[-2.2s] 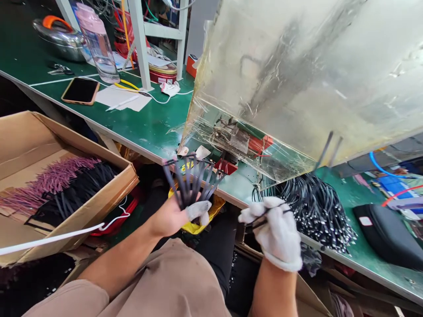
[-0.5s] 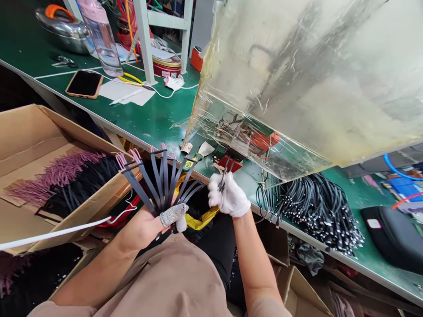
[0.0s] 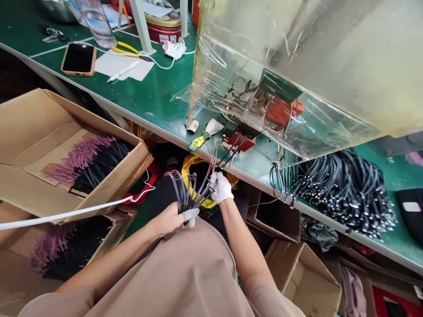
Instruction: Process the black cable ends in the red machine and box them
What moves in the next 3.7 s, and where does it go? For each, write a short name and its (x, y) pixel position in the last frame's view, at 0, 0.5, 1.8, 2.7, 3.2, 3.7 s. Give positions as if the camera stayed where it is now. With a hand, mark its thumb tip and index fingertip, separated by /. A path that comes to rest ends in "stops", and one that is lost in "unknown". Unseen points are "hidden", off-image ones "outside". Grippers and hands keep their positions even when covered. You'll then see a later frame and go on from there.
bunch of black cables with pink wire ends: (187, 194) (157, 182) (195, 143) (226, 141) (203, 151) (131, 150)
pair of black cables: hidden hidden hidden (355, 192) (386, 183) (235, 165)
left hand: (201, 212)/(191, 225) (181, 209)/(179, 215) (226, 155)/(215, 167) (238, 164)/(232, 164) (224, 172)/(220, 185) (189, 176)/(189, 191)

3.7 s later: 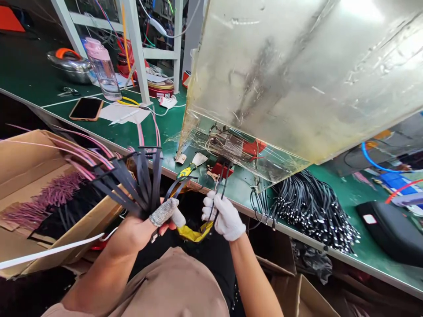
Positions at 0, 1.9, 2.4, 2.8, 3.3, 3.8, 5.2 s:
bunch of black cables with pink wire ends: (132, 183) (174, 227) (145, 206) (173, 194) (177, 189) (207, 165) hidden
pair of black cables: (219, 191) (192, 226) hidden hidden hidden hidden hidden
pair of black cables: hidden hidden hidden hidden hidden (311, 186) (218, 189)
left hand: (178, 202)/(178, 217) (188, 249)/(179, 271) (170, 225)/(172, 238) (197, 208)/(195, 214) (205, 203)/(202, 206) (226, 181)/(219, 181) unknown
right hand: (215, 198)/(211, 197) (204, 195)/(204, 202) (214, 206)/(218, 211) (285, 196)/(284, 195) (262, 188)/(271, 185) (305, 181)/(307, 183) (217, 178)/(215, 178)

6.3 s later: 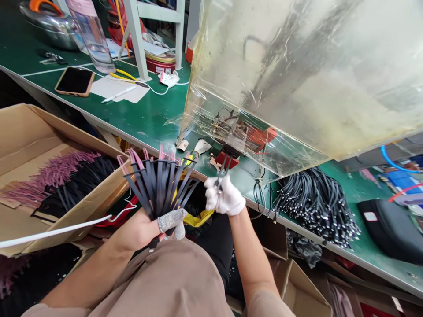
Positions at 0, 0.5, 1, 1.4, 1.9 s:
bunch of black cables with pink wire ends: (159, 186) (177, 216) (159, 187) (193, 156) (215, 156)
pair of black cables: (223, 173) (195, 206) hidden hidden hidden
left hand: (186, 213)/(178, 233) (189, 239)/(178, 254) (185, 208)/(188, 207) (216, 173)/(206, 177) (224, 181)/(221, 179)
right hand: (221, 170)/(206, 180) (205, 183)/(201, 190) (213, 194)/(213, 200) (225, 194)/(222, 192) (230, 169)/(229, 166)

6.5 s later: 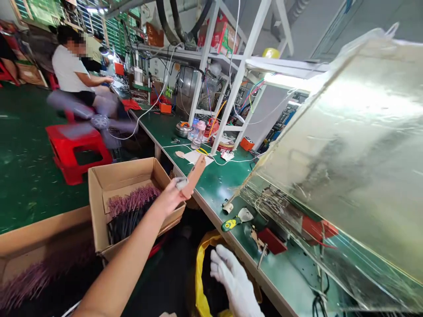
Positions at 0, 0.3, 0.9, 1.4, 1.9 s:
smartphone in orange case: (194, 176) (248, 294) outside outside outside
left hand: (191, 175)/(188, 179) outside/(218, 297) outside outside/(231, 310) outside
right hand: (218, 265)/(215, 253) (243, 309)/(235, 266) unknown

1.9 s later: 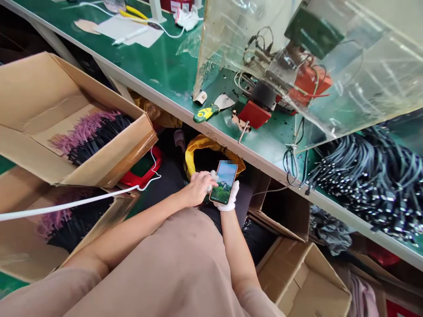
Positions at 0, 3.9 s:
left hand: (201, 191)/(214, 186) (212, 186)/(223, 186)

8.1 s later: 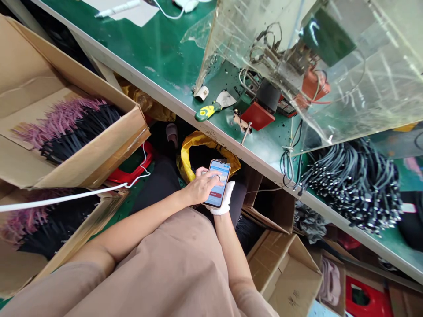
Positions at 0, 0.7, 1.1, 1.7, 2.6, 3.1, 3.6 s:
left hand: (210, 184)/(221, 184) (199, 178)/(213, 173) stops

